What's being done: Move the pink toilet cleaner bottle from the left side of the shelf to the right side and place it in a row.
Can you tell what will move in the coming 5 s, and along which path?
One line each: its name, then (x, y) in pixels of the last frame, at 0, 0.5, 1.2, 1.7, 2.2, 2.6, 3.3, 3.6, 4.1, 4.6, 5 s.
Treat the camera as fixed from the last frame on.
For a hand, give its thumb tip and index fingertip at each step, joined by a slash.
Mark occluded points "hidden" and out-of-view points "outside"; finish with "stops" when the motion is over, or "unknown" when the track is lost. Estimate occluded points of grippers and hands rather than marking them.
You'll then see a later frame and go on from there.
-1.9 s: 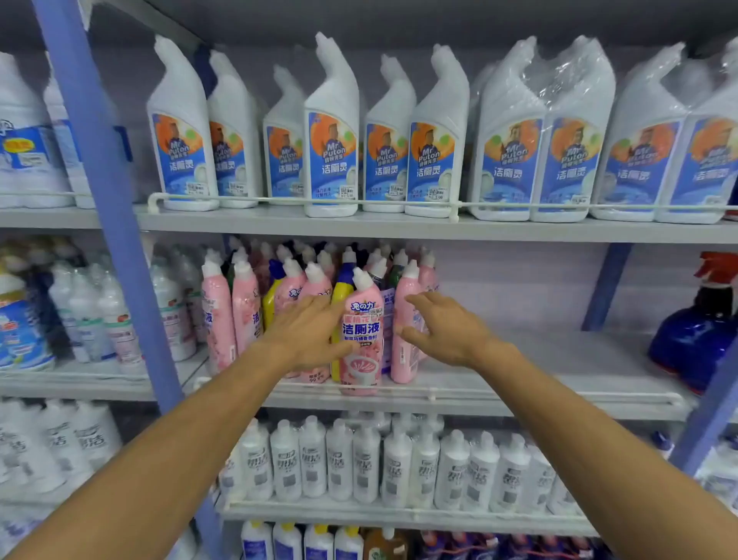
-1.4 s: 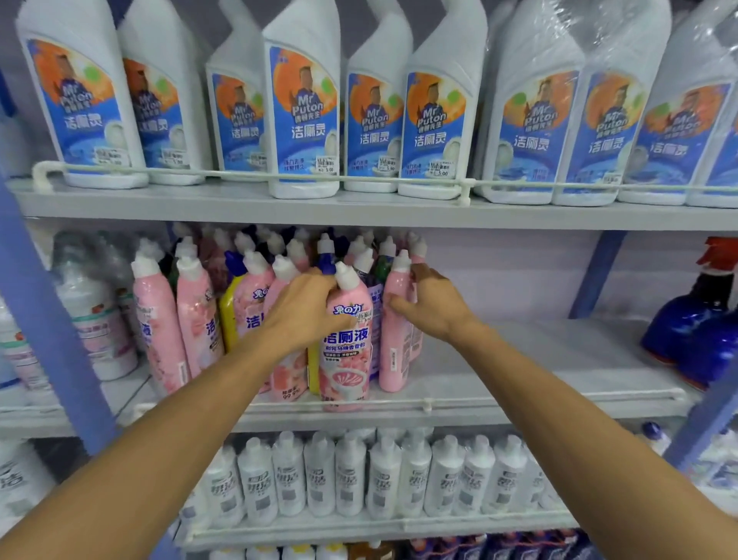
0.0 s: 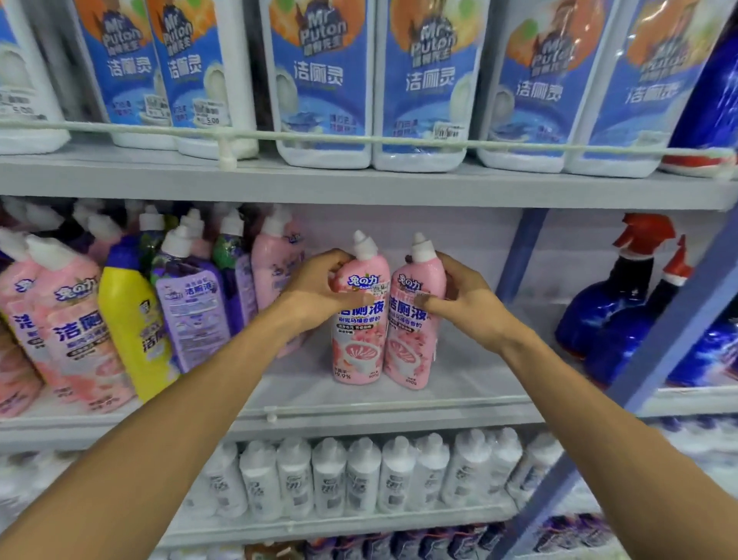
pink toilet cleaner bottle: (360, 314) (370, 299) (446, 286) (446, 269) (438, 269) (440, 267) (429, 275) stops
pink toilet cleaner bottle: (414, 316) (429, 304) (493, 289) (483, 269) (476, 270) stops
pink toilet cleaner bottle: (12, 375) (12, 375) (12, 375) (12, 375) (12, 375) (12, 375) (12, 375) (12, 375) outside outside outside
pink toilet cleaner bottle: (78, 329) (78, 329) (78, 329) (78, 329) (78, 329) (78, 329) (78, 329) (78, 329) (75, 334) (71, 335) (34, 330)
left hand: (368, 303)/(360, 274) (379, 338)/(371, 311) (450, 318)/(434, 299) (444, 295)/(437, 276) (436, 292)/(427, 275) (439, 292)/(422, 276) (248, 366)/(222, 320) (71, 373)/(37, 325) outside outside outside
right hand: (414, 303)/(415, 265) (430, 330)/(432, 302) (497, 315)/(503, 303) (489, 288)/(492, 274) (485, 288)/(486, 273) (491, 287)/(502, 271) (327, 331)/(340, 285) (183, 338)/(209, 284) outside/(7, 223) (14, 256)/(36, 261) (4, 249)/(14, 227)

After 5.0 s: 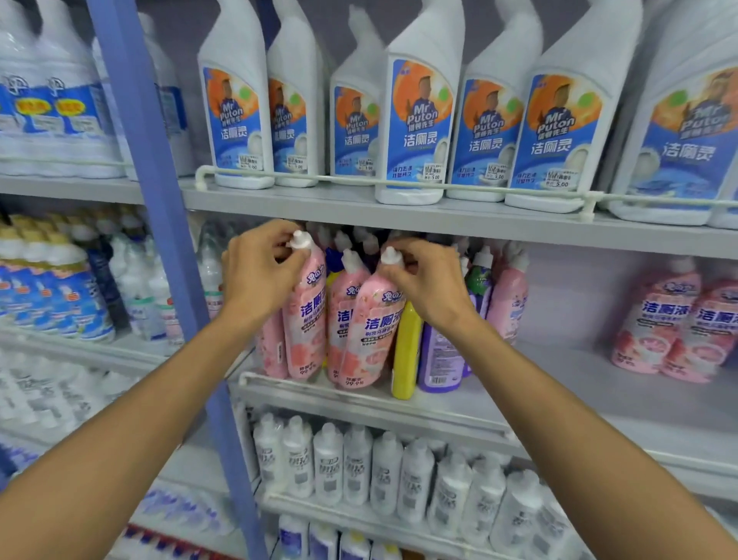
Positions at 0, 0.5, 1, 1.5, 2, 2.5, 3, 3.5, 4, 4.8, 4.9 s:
pink toilet cleaner bottle: (304, 309) (450, 341) (625, 364) (606, 358) (660, 350) (660, 330) (669, 329) (673, 310) stops
pink toilet cleaner bottle: (371, 324) (508, 344) (675, 371) (679, 371) outside (717, 339) (723, 338) (725, 331) stops
pink toilet cleaner bottle: (272, 342) (272, 342) (272, 342) (272, 342) (272, 342) (272, 342) (272, 342) (272, 342) (272, 342) (272, 315) (273, 315)
left hand: (310, 251)/(308, 238) (462, 275)/(465, 253) (633, 306)/(638, 284) (621, 369)/(604, 337) (665, 381)/(647, 351) (660, 356)/(644, 332) (658, 353)/(638, 332) (542, 362)/(519, 330) (320, 338)/(296, 309) (290, 298)/(271, 280) (291, 302)/(273, 281)
right hand: (386, 266)/(387, 252) (533, 274)/(536, 259) (690, 305)/(692, 288) (686, 372)/(702, 344) outside (716, 354)/(735, 341) (722, 357)/(736, 341) (667, 367)/(675, 330) (427, 340)/(430, 294) (337, 288)/(347, 261) (335, 295)/(349, 274)

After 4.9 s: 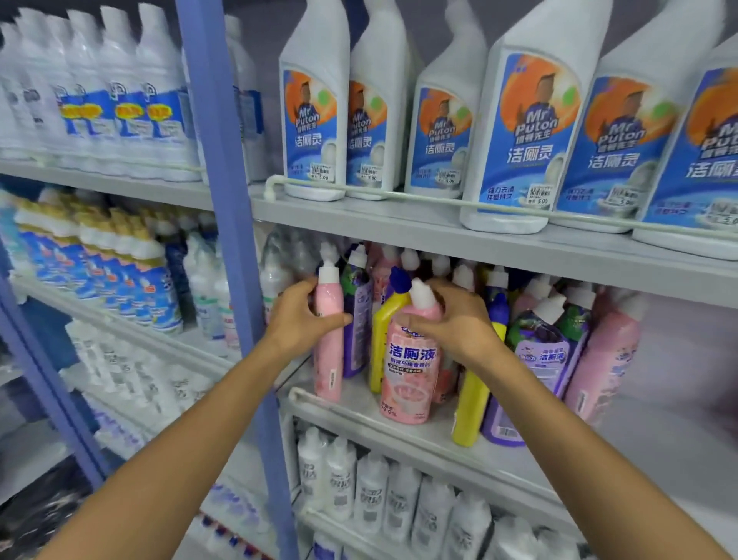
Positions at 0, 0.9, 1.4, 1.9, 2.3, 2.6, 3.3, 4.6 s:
pink toilet cleaner bottle: (329, 333) (594, 413) outside outside outside outside outside outside
pink toilet cleaner bottle: (411, 358) (641, 425) outside outside outside outside outside outside
left hand: (349, 321)/(332, 297) (659, 400)/(613, 351) outside outside outside outside outside outside
right hand: (397, 322)/(414, 298) (661, 391)/(679, 348) outside outside outside outside outside outside

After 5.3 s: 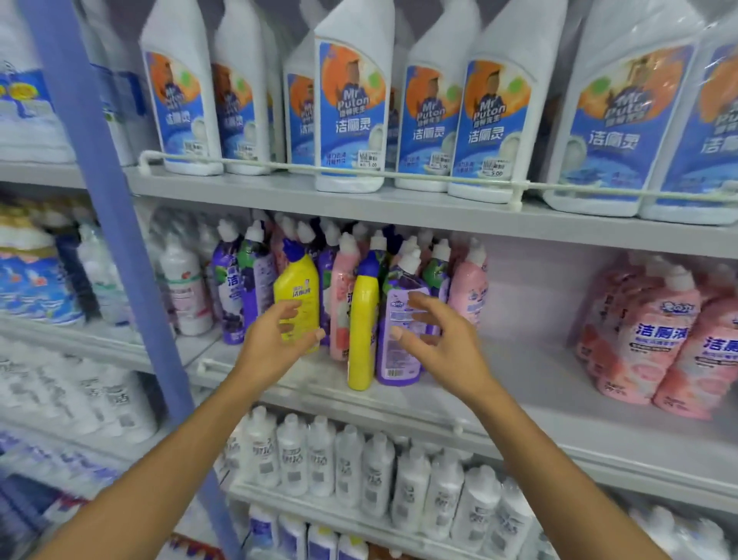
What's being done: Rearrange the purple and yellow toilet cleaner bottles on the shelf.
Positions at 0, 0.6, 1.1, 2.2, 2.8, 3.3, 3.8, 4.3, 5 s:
pink toilet cleaner bottle: (343, 300) (343, 300) (343, 301) (328, 315) (335, 298) (537, 344) (569, 355) (590, 359) (650, 364)
pink toilet cleaner bottle: (467, 291) (459, 312) (456, 323) (462, 329) (491, 330) (637, 360) (656, 368) (679, 370) outside
left hand: (324, 332)/(301, 302) (309, 275)/(289, 258) (354, 252)/(352, 242) (347, 309)/(318, 278) (355, 316)/(329, 275) (564, 349)/(522, 312) (592, 359)/(562, 335) (624, 364)/(589, 315) (683, 403)/(629, 362)
right hand: (400, 326)/(412, 294) (448, 288)/(482, 254) (452, 299)/(481, 259) (455, 317)/(474, 283) (488, 326)/(496, 304) (628, 359)/(633, 332) (651, 378)/(664, 342) (689, 381)/(679, 344) outside

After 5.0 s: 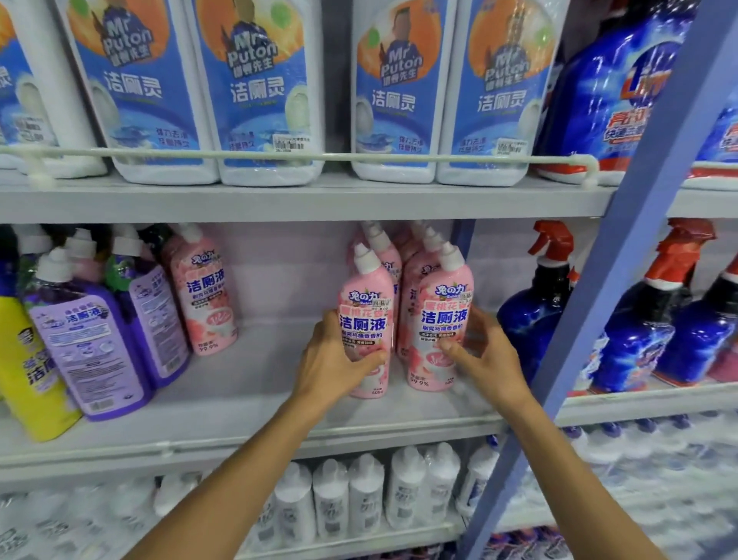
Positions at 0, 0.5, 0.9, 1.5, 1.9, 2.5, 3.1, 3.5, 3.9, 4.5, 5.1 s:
pink toilet cleaner bottle: (367, 326) (383, 313) (377, 313) stops
pink toilet cleaner bottle: (439, 322) (439, 313) (435, 314) (434, 309) (428, 317) (293, 344) stops
yellow toilet cleaner bottle with blue cap: (29, 364) (29, 364) (29, 364) (29, 364) (29, 364) (29, 364) (26, 356) outside outside outside outside
purple toilet cleaner bottle with pale label: (88, 343) (88, 343) (88, 343) (88, 343) (88, 343) (88, 343) (86, 345) (36, 356) outside outside outside
left hand: (385, 358)/(348, 328) (392, 348)/(362, 324) (386, 348)/(357, 328) (385, 347)/(359, 323) (362, 366)/(341, 322) outside (23, 346)/outside outside outside outside outside
right hand: (437, 344)/(457, 313) (434, 334)/(456, 308) (428, 335)/(450, 309) (428, 335)/(450, 310) (420, 357)/(450, 318) (44, 407)/(109, 343) (68, 330)/(99, 284) (29, 339)/(54, 300) outside outside outside

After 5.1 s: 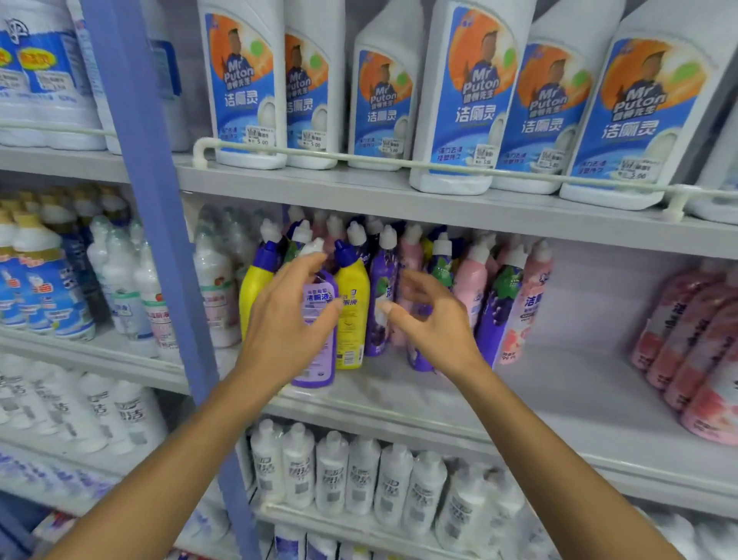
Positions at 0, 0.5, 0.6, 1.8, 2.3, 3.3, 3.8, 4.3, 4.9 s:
pink toilet cleaner bottle: (468, 289) (484, 315) (484, 314) (429, 321) (462, 336) (546, 341) (617, 353) (609, 350) outside
purple and green toilet cleaner bottle: (499, 309) (495, 319) (494, 319) (423, 321) (440, 322) (439, 316) stops
pink toilet cleaner bottle: (527, 303) (527, 303) (527, 303) (527, 303) (527, 303) (579, 344) (615, 363) (613, 364) outside
left hand: (337, 302)/(323, 258) (492, 281)/(481, 255) (492, 281)/(482, 262) (417, 313)/(400, 287) (440, 319)/(434, 290) (530, 320)/(510, 303) (625, 323)/(602, 305) (598, 353)/(578, 311) outside/(735, 341)
right hand: (384, 303)/(402, 270) (506, 297)/(525, 271) (491, 298)/(510, 273) (434, 307)/(435, 282) (461, 308)/(456, 280) (570, 342)/(603, 290) (617, 360)/(649, 312) (615, 362)/(645, 322) outside

